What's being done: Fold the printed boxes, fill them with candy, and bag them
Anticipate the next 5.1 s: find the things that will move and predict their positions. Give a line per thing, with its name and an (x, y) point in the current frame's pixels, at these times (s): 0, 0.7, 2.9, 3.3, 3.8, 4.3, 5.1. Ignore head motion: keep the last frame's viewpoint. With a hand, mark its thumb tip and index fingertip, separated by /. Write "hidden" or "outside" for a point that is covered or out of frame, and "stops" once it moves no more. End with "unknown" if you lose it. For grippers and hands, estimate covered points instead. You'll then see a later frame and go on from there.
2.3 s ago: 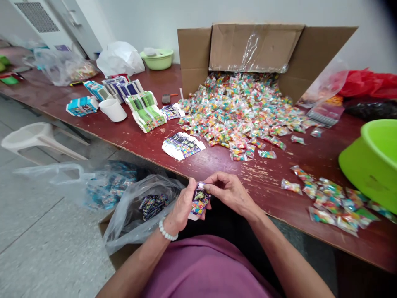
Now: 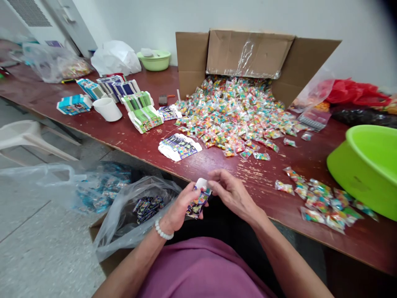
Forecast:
purple printed candy box: hidden hidden (183, 151) (189, 165) (198, 200) (200, 191) (202, 187)
left hand: (201, 192)/(206, 191) (193, 181)/(206, 194) unknown
right hand: (210, 183)/(209, 178) (203, 191)/(202, 193) (189, 151)/(196, 147) (204, 161)/(206, 163) (200, 185)/(200, 172) (189, 202)/(197, 188) (205, 181)/(207, 167)

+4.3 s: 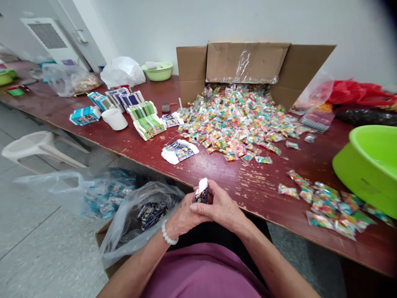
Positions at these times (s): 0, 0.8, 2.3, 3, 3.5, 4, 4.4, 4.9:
purple printed candy box: (202, 195) (203, 192) (199, 210) (204, 216) (178, 237) (204, 212) (202, 214) (201, 215)
clear packet of colorful candy: (264, 160) (264, 160) (264, 160) (261, 158) (252, 165) (214, 202) hidden hidden
left hand: (216, 217)/(213, 205) (206, 195)/(197, 181) (196, 187)/(213, 205) (208, 206)/(209, 202) (179, 241)/(183, 232) (210, 214)/(212, 204) (203, 196)/(212, 199) (199, 187)/(211, 195)
right hand: (191, 206)/(198, 192) (206, 186)/(208, 172) (202, 194)/(206, 197) (256, 158)/(256, 154) (253, 161)/(255, 163) (214, 196)/(212, 194) (214, 202)/(209, 193) (209, 203)/(205, 204)

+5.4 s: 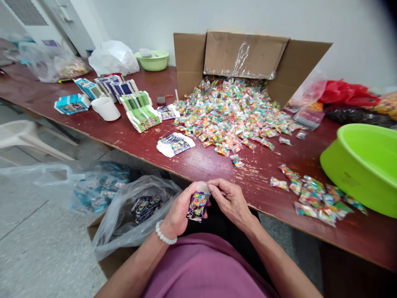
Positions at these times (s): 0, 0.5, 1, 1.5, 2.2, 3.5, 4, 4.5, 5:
purple printed candy box: hidden hidden hidden hidden (181, 146) (182, 148) (184, 145) (204, 189) (206, 183)
left hand: (197, 184)/(208, 187) (199, 188)/(207, 187) (195, 183)/(211, 193) (192, 185)/(199, 181) (166, 159)/(162, 151) (180, 151)/(175, 149) (184, 148)/(179, 151) (213, 207)/(215, 199) (220, 201)/(217, 197)
right hand: (210, 188)/(204, 189) (203, 198)/(203, 198) (201, 195)/(200, 200) (189, 225)/(193, 185) (205, 177)/(206, 169) (205, 177)/(205, 171) (210, 166)/(210, 163) (201, 183)/(201, 176) (198, 185)/(200, 179)

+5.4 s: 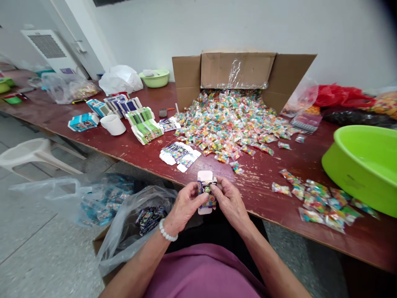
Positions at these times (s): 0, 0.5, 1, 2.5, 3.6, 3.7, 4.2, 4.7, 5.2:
purple printed candy box: (207, 193) (205, 203) (201, 209) (194, 225) (195, 214) stops
clear packet of colorful candy: (236, 167) (236, 167) (236, 167) (234, 166) (210, 198) (210, 199) (212, 198) stops
left hand: (213, 197)/(208, 189) (205, 194)/(204, 188) (202, 191)/(204, 189) (196, 224)/(194, 216) (203, 215)/(207, 202) stops
right hand: (210, 185)/(209, 179) (210, 187)/(210, 190) (209, 193)/(209, 195) (232, 169)/(235, 170) (213, 192)/(212, 189) (213, 193)/(211, 190) (215, 193)/(215, 189) (216, 191)/(216, 188) (217, 190)/(217, 187)

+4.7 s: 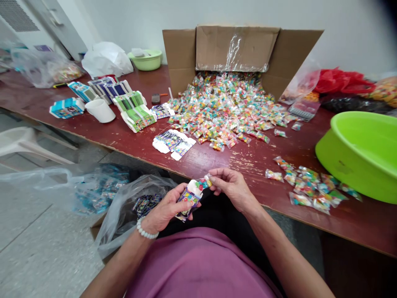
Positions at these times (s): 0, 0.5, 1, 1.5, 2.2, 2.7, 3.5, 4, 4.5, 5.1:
purple printed candy box: (188, 203) (189, 202) (188, 202) (189, 202) (185, 196) (185, 191) (185, 184) (185, 186) (186, 187) (187, 196)
clear packet of colorful candy: (203, 183) (202, 182) (200, 178) (227, 173) hidden hidden hidden hidden hidden hidden
clear packet of colorful candy: (217, 146) (217, 146) (217, 146) (217, 146) (214, 143) (216, 151) (198, 178) (201, 181) (202, 183) hidden
left hand: (196, 204)/(198, 190) (196, 204)/(198, 192) (195, 205)/(197, 194) (195, 203)/(197, 193) (190, 194)/(193, 188) (191, 188)/(191, 181) (199, 181)/(191, 175) (199, 184)/(192, 177) (200, 186)/(193, 179) (198, 193)/(199, 187)
right hand: (208, 178)/(209, 175) (209, 177)/(210, 175) (209, 176)/(211, 173) (238, 170)/(239, 169) (216, 148)/(214, 147) (215, 149)/(216, 151) (205, 174)/(204, 175) (207, 176)/(206, 179) (209, 178)/(208, 180) (195, 181)/(192, 184)

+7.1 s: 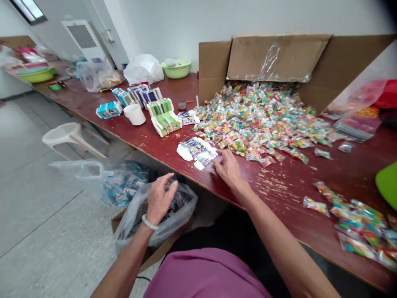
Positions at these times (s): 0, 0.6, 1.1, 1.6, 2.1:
purple printed candy box: (205, 158) (205, 162) (210, 209) (216, 211) (218, 193)
left hand: (175, 181)/(174, 175) (201, 170)/(196, 158) (221, 214)/(224, 215) (228, 226)/(233, 212) (230, 204)/(226, 193)
right hand: (215, 162)/(216, 154) (210, 160)/(218, 152) (219, 185)/(215, 186) (213, 206)/(213, 194) (223, 190)/(218, 187)

